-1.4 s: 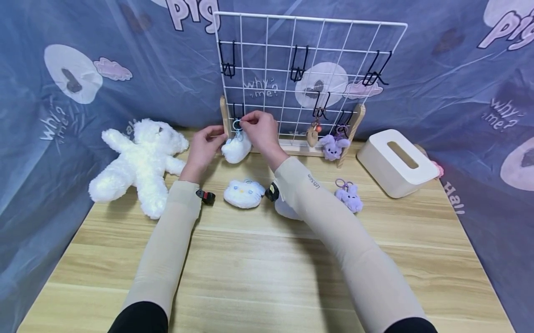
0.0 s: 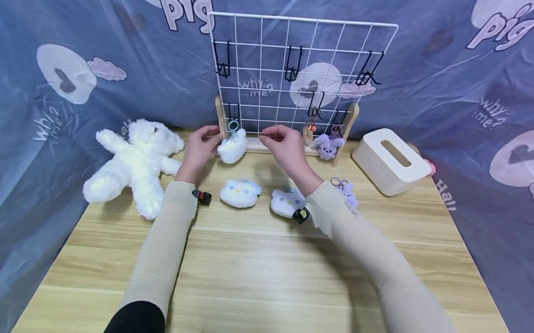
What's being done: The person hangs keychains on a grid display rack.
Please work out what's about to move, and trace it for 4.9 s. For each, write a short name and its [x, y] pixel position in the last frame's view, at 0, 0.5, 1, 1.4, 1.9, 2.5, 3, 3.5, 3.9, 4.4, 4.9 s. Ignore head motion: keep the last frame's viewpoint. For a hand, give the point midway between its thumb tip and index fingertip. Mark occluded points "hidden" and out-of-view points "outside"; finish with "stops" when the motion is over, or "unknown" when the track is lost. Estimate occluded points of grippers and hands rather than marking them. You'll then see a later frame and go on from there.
right hand: [267, 134] [295, 147] [330, 162] [343, 170] [343, 178] [340, 181] [341, 182] [341, 182] [344, 180] [350, 177] [355, 173]

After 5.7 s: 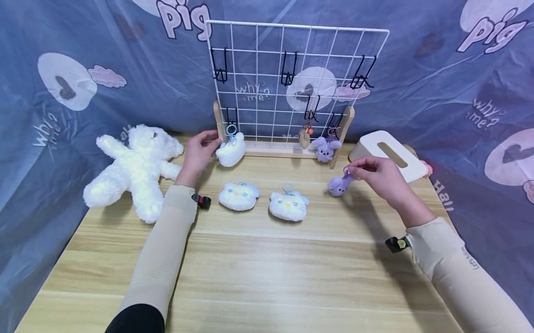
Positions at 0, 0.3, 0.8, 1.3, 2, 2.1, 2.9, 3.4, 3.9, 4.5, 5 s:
purple bunny plush keychain: [338, 186] [339, 181] [343, 168] [348, 154] [357, 124] [358, 121] [352, 115] [348, 109] [346, 107] stops
right hand: [356, 168] [358, 162] [363, 148] [371, 131] [383, 93] [384, 89] [376, 83] [373, 76] [373, 75] [375, 85] [360, 111]

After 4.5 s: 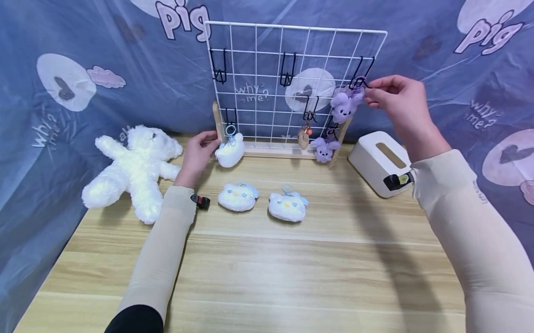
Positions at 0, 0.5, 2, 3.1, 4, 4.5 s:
right hand: [373, 86] [359, 112] [311, 165] [291, 184] [291, 189] [292, 189]

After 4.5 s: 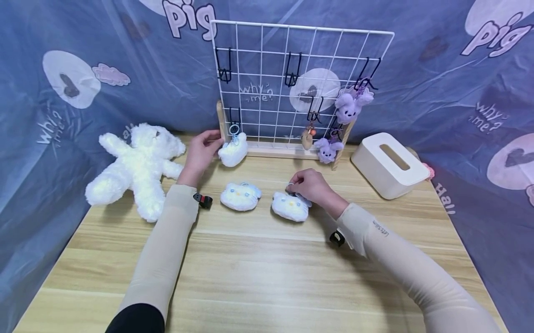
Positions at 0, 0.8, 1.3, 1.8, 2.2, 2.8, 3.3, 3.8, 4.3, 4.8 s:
white cat plush keychain: [290, 207] [290, 205] [289, 200] [289, 191] [286, 183] [286, 171] [291, 154] [293, 139] [292, 122] [293, 116]
right hand: [295, 189] [296, 179] [298, 172] [296, 167] [295, 165] [296, 152] [302, 129] [302, 109] [302, 87] [301, 80]

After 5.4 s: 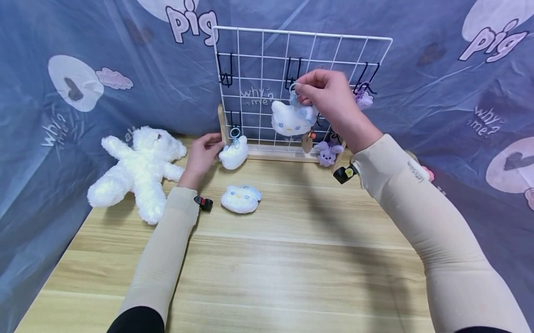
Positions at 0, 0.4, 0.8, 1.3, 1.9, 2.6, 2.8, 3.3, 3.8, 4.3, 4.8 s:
right hand: [301, 84] [301, 83] [301, 80] [302, 81] [303, 83] [288, 126] [280, 134] [264, 152] [251, 174] [251, 187] [252, 190]

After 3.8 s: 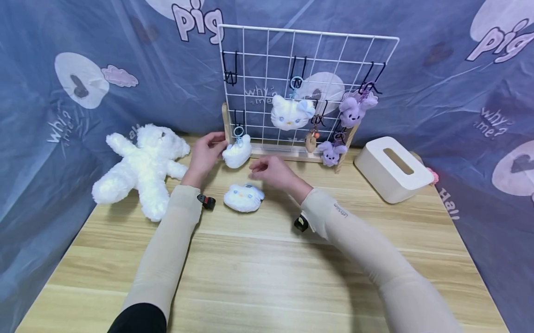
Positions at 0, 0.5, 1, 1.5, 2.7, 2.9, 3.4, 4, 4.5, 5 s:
white cat plush keychain: [244, 198] [244, 198] [243, 200] [241, 200] [241, 201] [240, 199] [245, 191] [249, 172] [244, 157] [239, 142]
right hand: [254, 173] [254, 186] [255, 189] [251, 186] [250, 174] [251, 172] [254, 164] [255, 149] [249, 130] [241, 111]

